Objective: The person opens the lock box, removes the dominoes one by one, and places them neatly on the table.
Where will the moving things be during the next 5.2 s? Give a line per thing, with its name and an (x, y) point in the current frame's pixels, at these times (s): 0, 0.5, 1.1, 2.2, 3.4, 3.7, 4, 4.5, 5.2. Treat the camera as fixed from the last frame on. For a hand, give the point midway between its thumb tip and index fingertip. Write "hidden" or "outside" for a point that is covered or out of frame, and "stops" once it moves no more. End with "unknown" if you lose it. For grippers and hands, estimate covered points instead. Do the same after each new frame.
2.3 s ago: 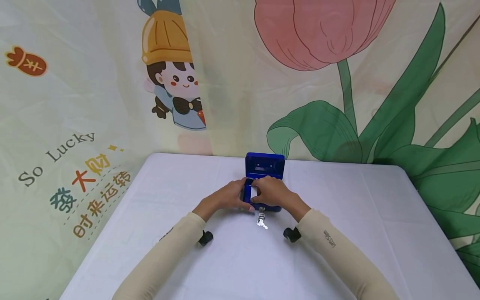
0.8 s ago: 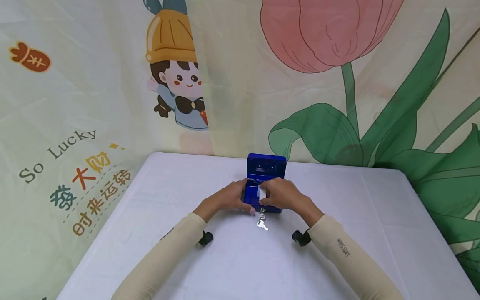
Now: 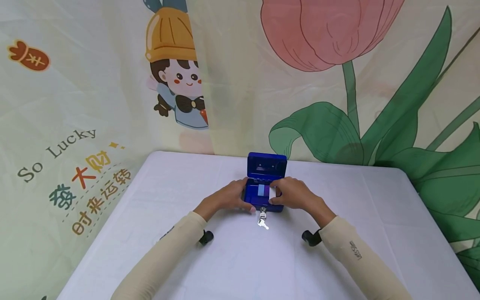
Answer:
white domino: (272, 193) (277, 193) (284, 194) (295, 200) (295, 202) stops
right hand: (257, 195) (261, 194) (268, 195) (279, 201) (279, 204) (280, 203) (277, 198) (264, 193) (251, 193)

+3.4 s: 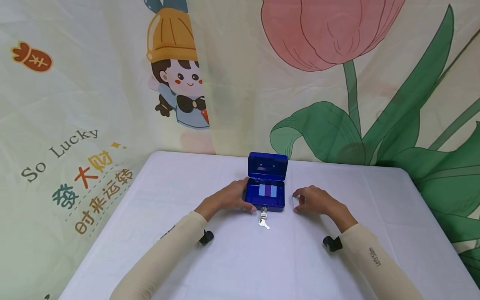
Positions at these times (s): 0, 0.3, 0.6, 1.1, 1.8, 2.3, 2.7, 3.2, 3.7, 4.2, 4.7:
light blue domino: (262, 190) (262, 190) (262, 190) (262, 190) (262, 190) (262, 190) (261, 190) (261, 191) (261, 192) (255, 193) (250, 194)
right hand: (280, 203) (281, 203) (278, 198) (265, 193) (252, 192) (250, 193) (249, 194) (249, 195) (247, 194) (241, 194) (237, 194)

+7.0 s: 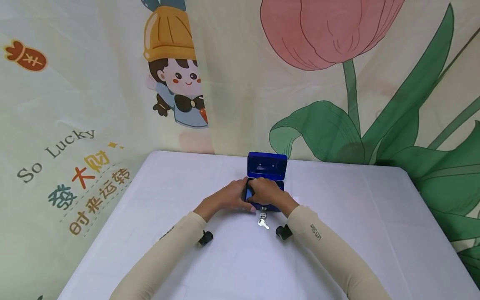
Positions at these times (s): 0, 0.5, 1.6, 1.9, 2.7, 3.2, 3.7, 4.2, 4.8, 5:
light blue domino: (249, 194) (250, 194) (256, 194) (258, 193) (264, 192) (271, 191) (281, 191) (290, 191) (295, 192) (298, 193)
right hand: (235, 193) (236, 194) (241, 194) (243, 194) (249, 194) (256, 193) (266, 192) (274, 192) (280, 194) (282, 195)

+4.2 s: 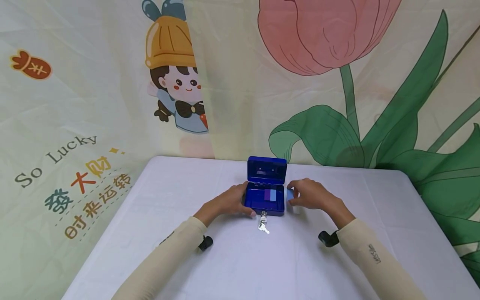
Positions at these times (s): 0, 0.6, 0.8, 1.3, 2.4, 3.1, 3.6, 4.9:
light blue domino: (290, 195) (295, 196) (298, 197) (302, 199) (305, 205) (306, 206) (305, 206) (305, 210)
right hand: (275, 196) (280, 198) (282, 199) (286, 200) (289, 207) (290, 208) (290, 208) (273, 197)

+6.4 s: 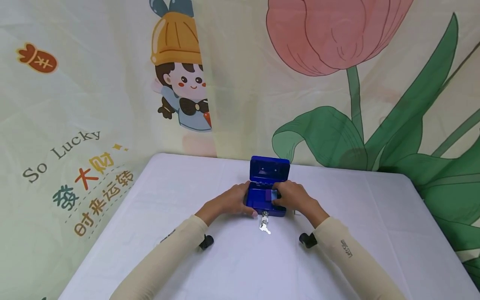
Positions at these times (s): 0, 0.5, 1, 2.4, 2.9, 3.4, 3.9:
light blue domino: (274, 195) (271, 196) (267, 195) (257, 197) stops
purple domino: (269, 195) (265, 196) (261, 196) (251, 198) stops
right hand: (259, 195) (256, 196) (252, 198) (242, 198) stops

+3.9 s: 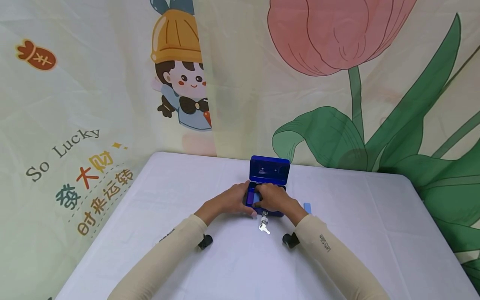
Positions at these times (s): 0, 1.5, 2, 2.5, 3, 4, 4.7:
light blue domino: (257, 198) (258, 198) (259, 198) (261, 198) (264, 197) (273, 195) (278, 194)
right hand: (242, 198) (243, 198) (244, 199) (247, 198) (249, 197) (257, 195) (263, 194)

